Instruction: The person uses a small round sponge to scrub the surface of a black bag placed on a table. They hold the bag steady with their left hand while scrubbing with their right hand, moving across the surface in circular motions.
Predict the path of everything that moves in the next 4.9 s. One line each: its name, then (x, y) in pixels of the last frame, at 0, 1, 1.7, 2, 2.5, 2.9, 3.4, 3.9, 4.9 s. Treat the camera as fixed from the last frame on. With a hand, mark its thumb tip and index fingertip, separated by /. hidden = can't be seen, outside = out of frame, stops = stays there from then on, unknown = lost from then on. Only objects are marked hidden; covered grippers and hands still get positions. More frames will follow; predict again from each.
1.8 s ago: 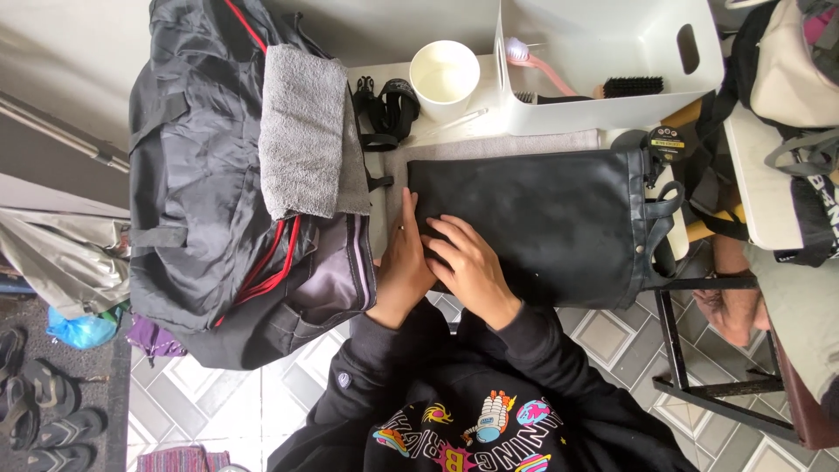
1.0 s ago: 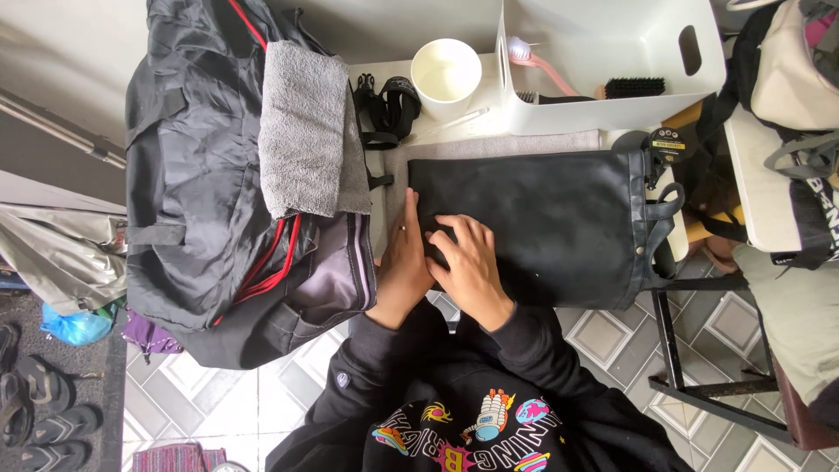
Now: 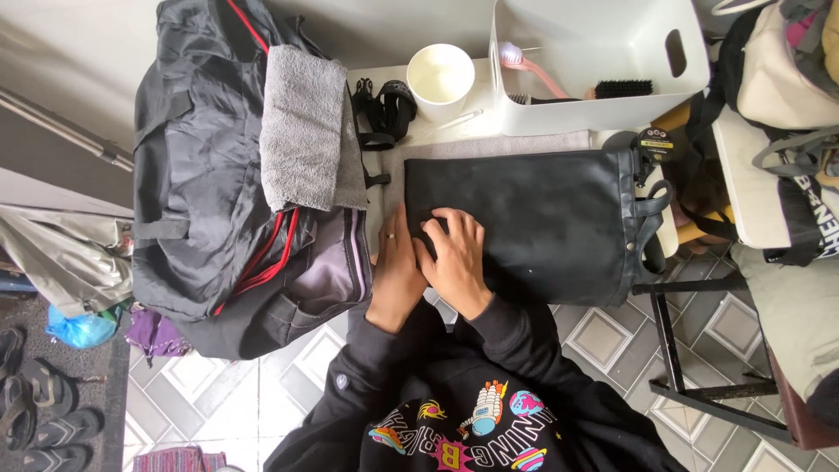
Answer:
small round dark sponge: (435, 231) (502, 227) (446, 237) (446, 242) (433, 206) (440, 216) (449, 225) (433, 203) (436, 188)
left hand: (415, 250)/(403, 206) (446, 262)/(412, 220) (435, 262)/(405, 216) (428, 268)/(409, 220) (440, 268)/(400, 211) (440, 270)/(403, 212) (446, 270)/(417, 225) (442, 267)/(401, 209) (443, 266)/(420, 214)
right hand: (414, 240)/(422, 230) (488, 232)/(497, 225) (429, 243)/(432, 231) (433, 253)/(431, 239) (422, 206)/(425, 200) (425, 224)/(429, 213) (440, 232)/(440, 225) (419, 208)/(422, 205) (427, 194)/(434, 196)

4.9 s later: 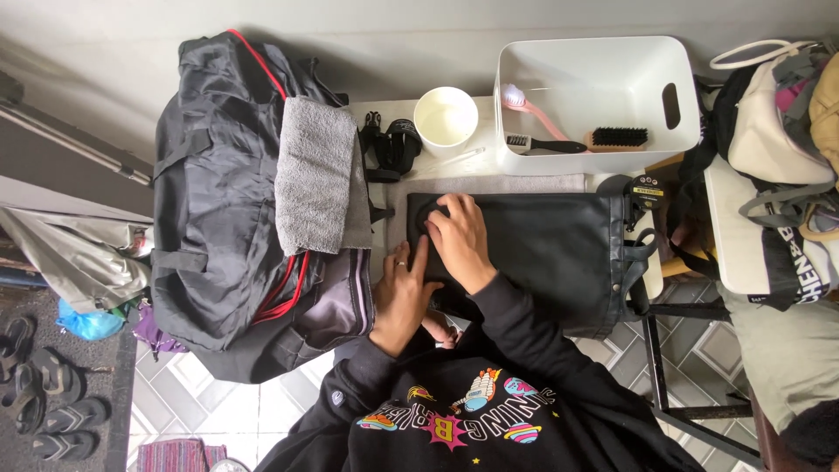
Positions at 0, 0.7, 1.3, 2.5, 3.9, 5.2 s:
small round dark sponge: (435, 216) (506, 264) (443, 210) (471, 221) (496, 213) (517, 209)
left hand: (439, 289)/(420, 240) (442, 290)/(423, 245) (440, 289)/(425, 246) (461, 291)/(424, 244) (463, 278)/(426, 243) (465, 275)/(427, 242)
right hand: (427, 222)/(433, 224) (495, 271)/(497, 262) (436, 212)/(439, 211) (464, 225)/(468, 221) (489, 213)/(492, 215) (517, 212)/(513, 210)

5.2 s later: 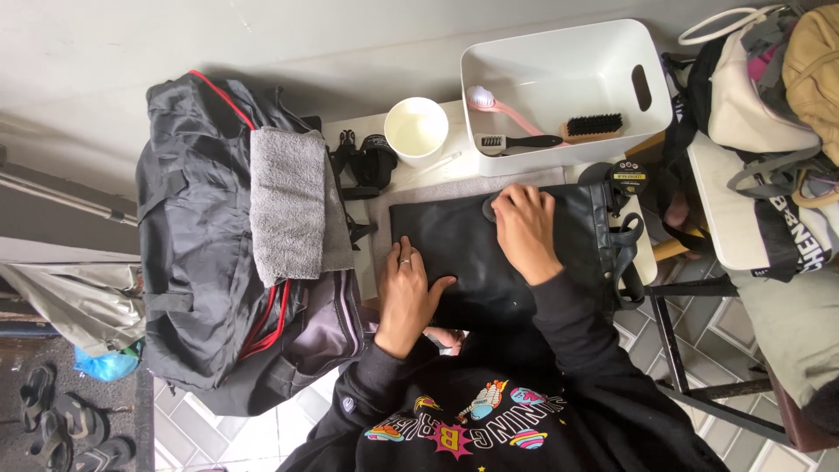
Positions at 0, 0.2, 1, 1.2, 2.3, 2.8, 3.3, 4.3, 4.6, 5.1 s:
small round dark sponge: (498, 207) (497, 204) (554, 242) (533, 207) (569, 239) (555, 196) (574, 258) (566, 200) (553, 242) (567, 213)
right hand: (498, 210)/(494, 209) (496, 205)/(492, 205) (549, 242)/(549, 243) (529, 210)/(530, 213) (566, 236)/(566, 240) (549, 193)/(552, 202) (573, 258)/(576, 259) (562, 196)/(563, 212) (541, 246)/(549, 246) (555, 214)/(563, 210)

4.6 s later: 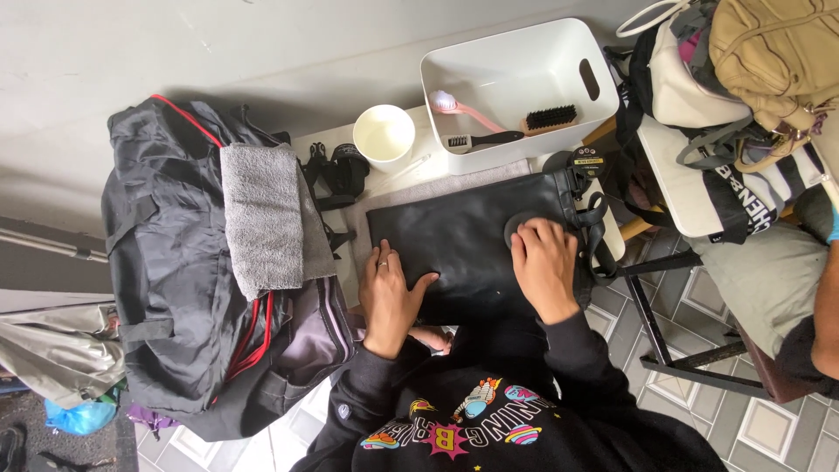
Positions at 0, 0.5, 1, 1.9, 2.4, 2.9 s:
small round dark sponge: (522, 231) (531, 201) (484, 184) (488, 203) (433, 248) (510, 207)
right hand: (510, 236)/(518, 235) (520, 204)/(527, 199) (475, 183)/(468, 183) (476, 215)/(482, 195) (436, 266)/(421, 246) (502, 223)/(505, 198)

